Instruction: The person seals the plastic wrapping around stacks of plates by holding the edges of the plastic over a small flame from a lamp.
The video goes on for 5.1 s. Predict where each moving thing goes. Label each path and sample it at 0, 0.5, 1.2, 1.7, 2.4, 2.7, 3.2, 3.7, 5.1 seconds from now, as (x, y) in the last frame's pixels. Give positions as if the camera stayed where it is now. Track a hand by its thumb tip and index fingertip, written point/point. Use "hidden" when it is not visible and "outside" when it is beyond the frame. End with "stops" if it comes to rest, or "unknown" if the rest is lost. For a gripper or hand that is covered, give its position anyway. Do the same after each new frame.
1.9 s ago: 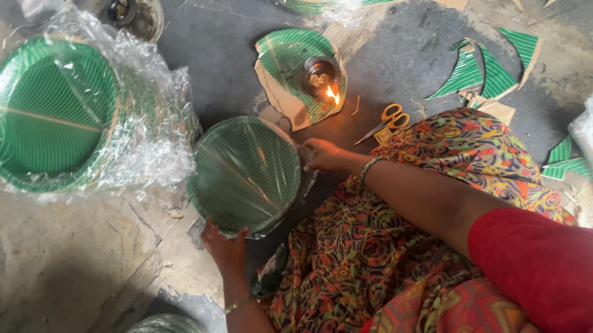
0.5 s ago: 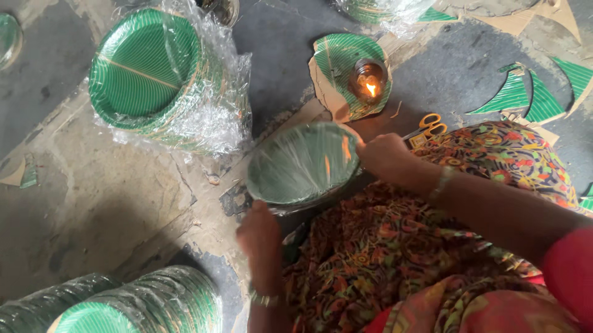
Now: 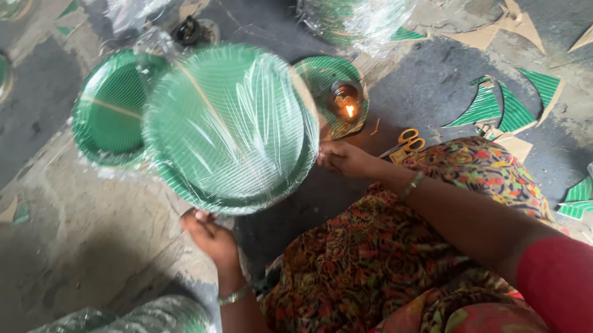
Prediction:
plastic-wrapped pack of green plates: (232, 128) (314, 174) (300, 189) (320, 179) (292, 185) (228, 206) outside outside outside
plastic-wrapped pack of green plates: (116, 109) (116, 109) (116, 109) (116, 109) (116, 109) (116, 109) (116, 109) (116, 109) (234, 163)
left hand: (200, 215)/(204, 211) (255, 170)/(254, 168) (239, 173)/(241, 178) (251, 159)/(250, 159) (263, 212)/(238, 196) (218, 269)/(198, 264) outside outside (130, 215)/(139, 211)
right hand: (318, 152)/(316, 157) (337, 124)/(337, 125) (320, 159)/(311, 154) (319, 133)/(321, 129) (331, 154)/(323, 145) (278, 148)/(271, 135) outside/(65, 312) (168, 258)/(146, 243) (274, 113)/(281, 109)

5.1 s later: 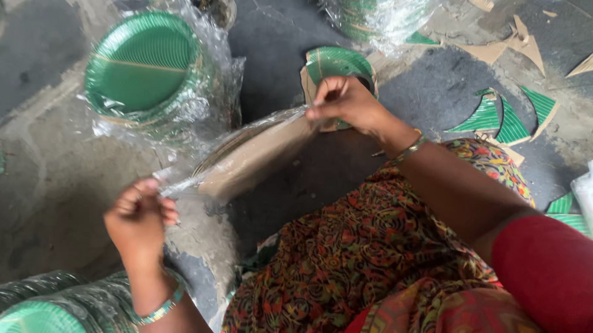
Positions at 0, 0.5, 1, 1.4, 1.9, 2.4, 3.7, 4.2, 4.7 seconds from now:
plastic-wrapped pack of green plates: (252, 153) (274, 169) (266, 162) (326, 258) (286, 185) (320, 168) (310, 180) (319, 168) (277, 187)
left hand: (149, 188)/(158, 185) (248, 218)/(233, 227) (245, 198)/(241, 213) (212, 266)/(211, 258) (217, 161)/(219, 156) (290, 115)/(286, 116) (249, 173)/(250, 180) (292, 183)/(275, 183) (248, 199)/(225, 184)
right hand: (312, 109)/(318, 106) (323, 165)/(337, 148) (314, 157)/(315, 163) (412, 180)/(400, 176) (328, 130)/(325, 132) (361, 116)/(365, 113) (309, 127)/(307, 128) (363, 111)/(367, 119) (335, 155)/(336, 146)

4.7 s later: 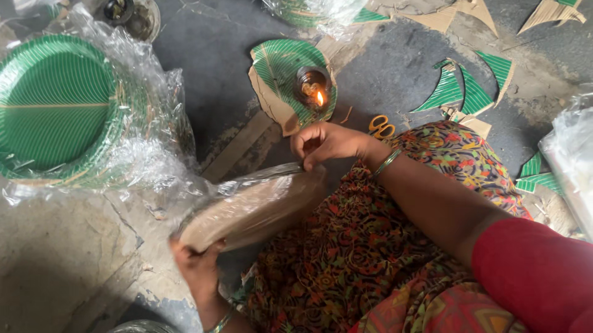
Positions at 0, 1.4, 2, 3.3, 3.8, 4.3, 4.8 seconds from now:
plastic-wrapped pack of green plates: (252, 208) (155, 129) (291, 168) (271, 207) (288, 166) (264, 192) outside
left hand: (221, 236)/(194, 222) (141, 231)/(143, 226) (226, 160)/(226, 163) (244, 172)/(244, 171) (241, 191)/(246, 197) (232, 217)/(206, 199) outside
right hand: (306, 171)/(305, 161) (280, 137)/(276, 139) (316, 110)/(320, 106) (265, 178)/(253, 169) (314, 102)/(313, 108) (297, 155)/(290, 151) (148, 240)/(134, 226)

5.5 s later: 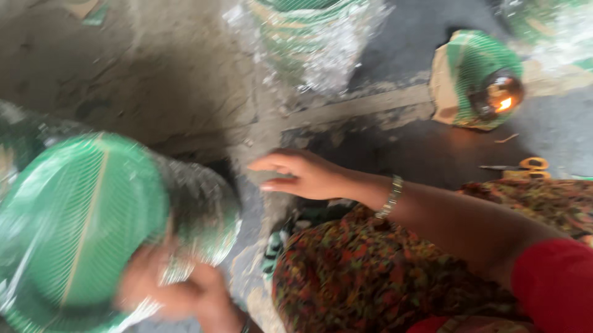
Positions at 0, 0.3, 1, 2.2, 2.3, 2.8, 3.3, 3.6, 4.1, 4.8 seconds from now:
plastic-wrapped pack of green plates: (301, 5) (301, 5) (354, 66) (362, 138) (362, 139) (366, 142) (365, 20) (380, 172) (396, 164) (391, 183)
left hand: (172, 244)/(164, 249) (329, 74)/(312, 23) (428, 27)/(365, 6) (321, 146)/(299, 150) (337, 161)/(309, 169) (328, 172)/(320, 177) (331, 101)/(327, 96) (358, 114)/(359, 108) (419, 89)/(414, 89) (374, 122)/(363, 127)
right hand: (266, 189)/(253, 165) (406, 146)/(398, 142) (442, 108)/(450, 74) (410, 160)/(448, 143) (406, 169)/(435, 161) (468, 167)/(464, 154) (474, 111)/(457, 120) (460, 137)/(470, 138) (479, 129)/(487, 132) (388, 160)/(395, 144)

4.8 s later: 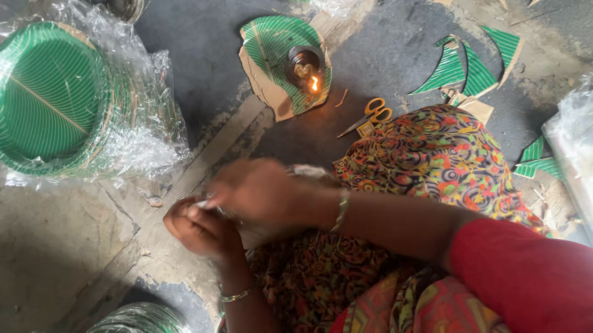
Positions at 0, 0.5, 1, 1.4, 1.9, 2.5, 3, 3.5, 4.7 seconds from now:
plastic-wrapped pack of green plates: (283, 199) (285, 165) (277, 173) (247, 203) (242, 175) (256, 246) (265, 182) (294, 154) (289, 155)
left hand: (192, 206)/(197, 205) (194, 208)/(212, 201) (240, 197)/(225, 199) (216, 232)/(183, 219) (234, 233)/(215, 229) (167, 248)/(158, 235) (180, 182)/(186, 184) (227, 140)/(226, 145) (252, 186)/(246, 188)
right hand: (228, 229)/(227, 206) (291, 96)/(287, 97) (309, 104)/(310, 107) (288, 165)/(286, 156) (308, 172)/(307, 166) (321, 114)/(303, 120) (287, 121)/(286, 118) (322, 93)/(331, 88) (318, 91)/(317, 95)

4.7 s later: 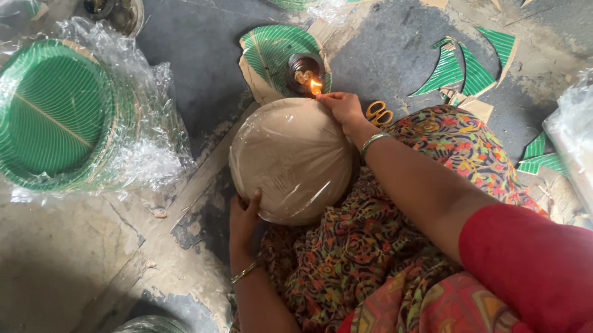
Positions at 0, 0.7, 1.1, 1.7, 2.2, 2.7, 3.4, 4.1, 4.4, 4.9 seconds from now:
plastic-wrapped pack of green plates: (292, 162) (224, 235) outside outside hidden hidden hidden hidden hidden hidden
plastic-wrapped pack of green plates: (48, 113) (48, 113) (48, 113) (48, 113) (28, 117) (106, 206) (228, 175) (219, 173) (256, 258) (220, 188)
left hand: (256, 194)/(250, 196) (224, 278)/(177, 282) outside outside (47, 144)/(52, 138) outside (225, 264)/(224, 264) (210, 228)/(216, 231) (169, 294)/(166, 294) (132, 212)/(142, 214)
right hand: (318, 97)/(318, 101) (281, 158)/(251, 154) outside outside (217, 145)/(207, 145) (217, 117)/(206, 96) (313, 179)/(311, 176) (271, 161)/(277, 165) (329, 186)/(319, 182) (258, 132)/(258, 141)

